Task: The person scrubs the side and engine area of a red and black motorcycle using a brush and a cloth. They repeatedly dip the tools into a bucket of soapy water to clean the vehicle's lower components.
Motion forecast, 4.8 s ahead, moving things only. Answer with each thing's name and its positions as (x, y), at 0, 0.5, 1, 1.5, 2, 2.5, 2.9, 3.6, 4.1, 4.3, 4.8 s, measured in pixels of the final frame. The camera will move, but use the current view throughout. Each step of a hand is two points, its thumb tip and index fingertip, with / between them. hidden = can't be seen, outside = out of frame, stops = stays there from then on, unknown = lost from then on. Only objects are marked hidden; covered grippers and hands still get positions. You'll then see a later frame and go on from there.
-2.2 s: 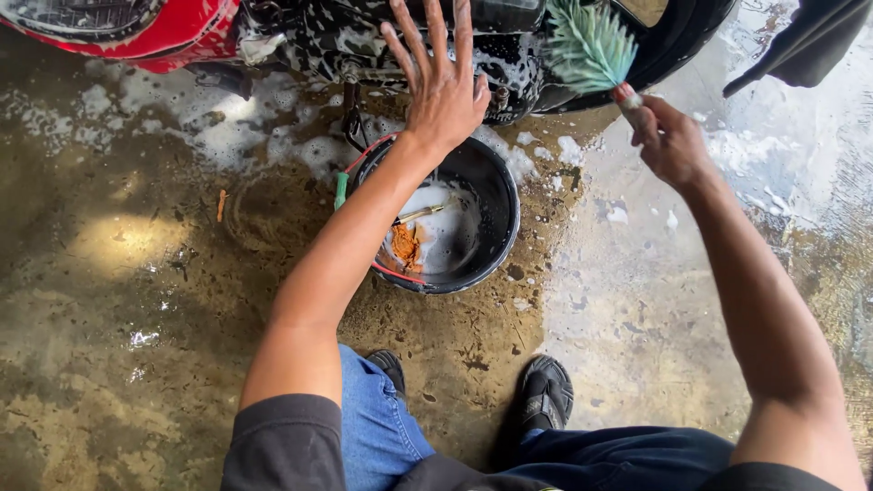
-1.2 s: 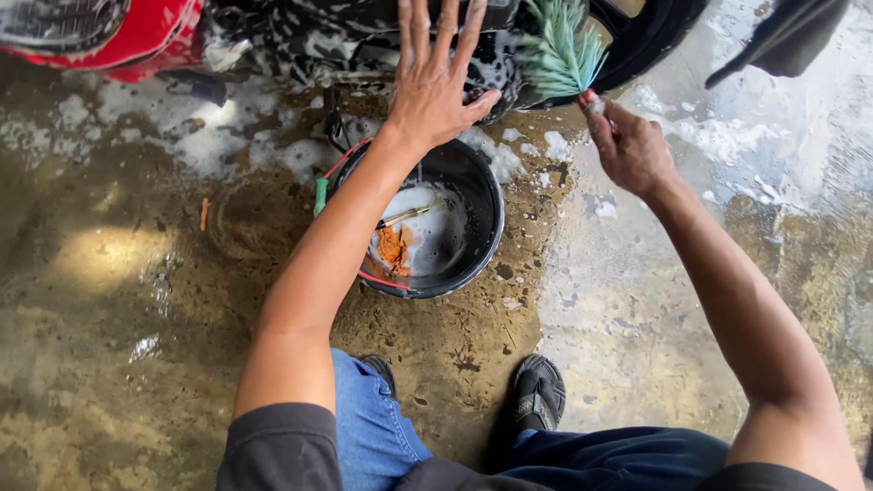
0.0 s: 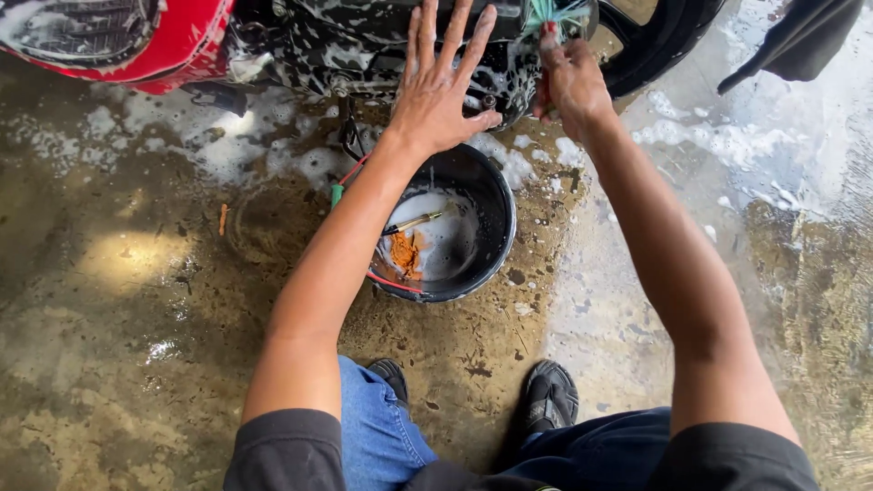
green bristle brush with red handle: (554, 19) (534, 55) (584, 72) (576, 70) (551, 42) (684, 108) (618, 51) (589, 43) (584, 66) (567, 74) (579, 136)
right hand: (549, 38)/(547, 60) (529, 90)/(525, 113) (606, 112)/(596, 146) (584, 119)/(581, 142) (553, 72)/(557, 91) (766, 168)/(760, 165) (643, 106)/(643, 120) (593, 104)/(591, 122) (582, 136)/(582, 143) (552, 155)/(556, 164) (579, 223)/(588, 222)

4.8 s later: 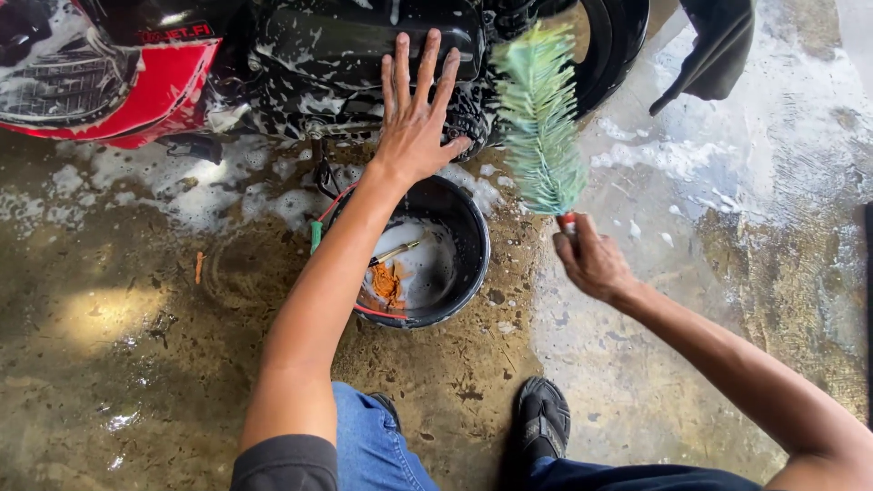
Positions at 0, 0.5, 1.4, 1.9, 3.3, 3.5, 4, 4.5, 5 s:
green bristle brush with red handle: (548, 150) outside outside outside (537, 25) (546, 10) (522, 26) (543, 40) (560, 1)
left hand: (465, 138)/(455, 51) (464, 133)/(441, 45) (445, 109)/(447, 36) (441, 112)/(448, 38) (444, 122)/(450, 40) (444, 121)/(452, 39) (448, 120)/(451, 37) stops
right hand: (558, 229)/(566, 228) (532, 26)/(526, 47) (555, 16)/(531, 44) (537, 1)/(524, 26) (532, 81)/(515, 104) (546, 69)/(523, 77) (513, 87)/(490, 74) (548, 96)/(533, 98) (565, 46)/(546, 58)

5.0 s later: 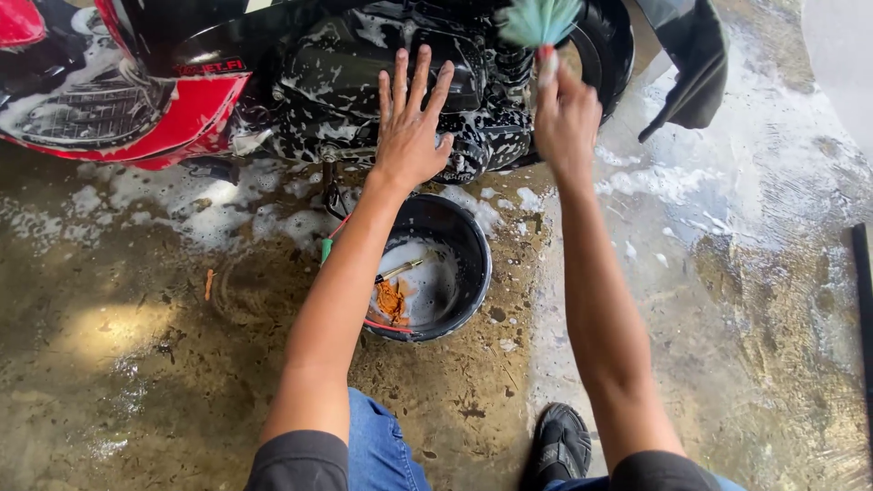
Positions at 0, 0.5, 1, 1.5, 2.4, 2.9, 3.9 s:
green bristle brush with red handle: (543, 27) (547, 19) (534, 80) (498, 135) (498, 88) (482, 115) (501, 72)
right hand: (549, 67)/(532, 78) (547, 70)/(552, 37) (523, 155)/(532, 121) (516, 215)/(516, 192) (500, 131)/(487, 133) (473, 184)/(479, 160) (492, 103)/(484, 107)

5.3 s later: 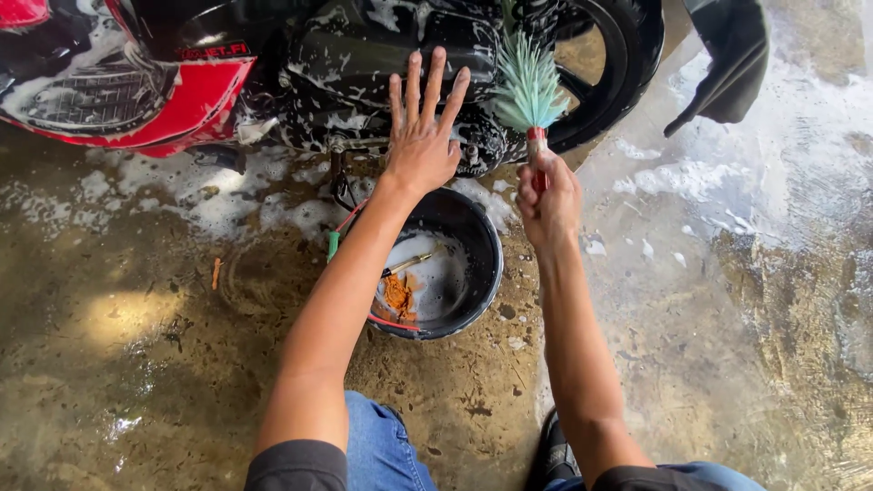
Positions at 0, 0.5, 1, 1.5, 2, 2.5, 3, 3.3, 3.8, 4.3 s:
green bristle brush with red handle: (529, 95) (525, 103) (522, 85) (516, 66) (520, 56) (538, 85) (541, 95) (513, 64) (520, 77) (535, 101)
left hand: (450, 136)/(465, 67) (452, 136)/(464, 68) (455, 140)/(465, 73) (458, 148)/(466, 73) (460, 149)/(467, 71) (476, 145)/(464, 71) (476, 162)/(459, 69) stops
right hand: (546, 152)/(536, 142) (525, 159)/(519, 160) (523, 121)/(522, 140) (537, 117)/(531, 85) (545, 102)/(535, 53) (564, 128)/(549, 92) (575, 130)/(561, 103) (537, 94)/(523, 65) (549, 109)/(544, 83) (569, 131)/(563, 116)

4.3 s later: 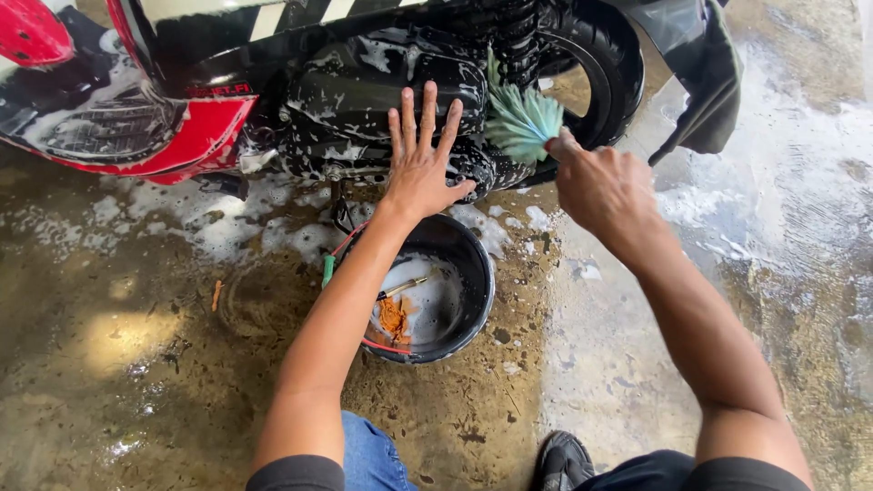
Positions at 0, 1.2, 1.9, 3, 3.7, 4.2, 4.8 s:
green bristle brush with red handle: (529, 125) (588, 141) (552, 118) (541, 90) (565, 149) (526, 230) (442, 227)
left hand: (472, 184)/(457, 100) (472, 179)/(459, 98) (470, 179)/(460, 100) (470, 182)/(460, 101) (475, 185)/(465, 112) (441, 210)/(451, 157) (370, 282)/(372, 273)
right hand: (562, 153)/(557, 139) (661, 176)/(663, 154) (585, 167)/(583, 156) (555, 123)/(550, 114) (589, 223)/(593, 194) (593, 259)/(582, 243) (437, 224)/(430, 217)

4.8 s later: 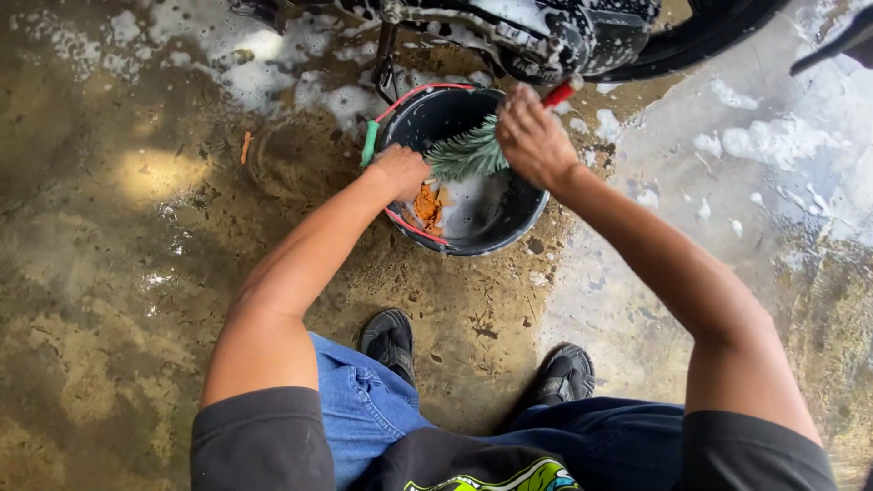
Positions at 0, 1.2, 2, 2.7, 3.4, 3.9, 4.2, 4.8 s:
green bristle brush with red handle: (494, 139) (619, 154) stops
black bucket with red handle: (462, 170) (462, 170) (485, 169) (566, 157) (798, 202) stops
orange cloth: (428, 206) (415, 177) (440, 190) (538, 176) (634, 169) (672, 153) (651, 66) (617, 66)
small wooden paintbrush with black tip: hidden hidden hidden hidden (647, 153) (697, 132) (740, 87) (683, 24)
left hand: (414, 184)/(416, 175) (418, 185)/(417, 173) (452, 212)/(451, 201) (529, 199)/(536, 184) (586, 176)/(593, 167) (595, 147)/(612, 127) (569, 62)/(567, 45) (547, 63)/(551, 45)
right hand: (510, 132)/(505, 122) (449, 182)/(445, 166) (517, 213)/(516, 202) (585, 189)/(589, 187) (622, 171)/(627, 172) (631, 153)/(625, 142) (648, 81)/(648, 67) (624, 32)/(622, 35)

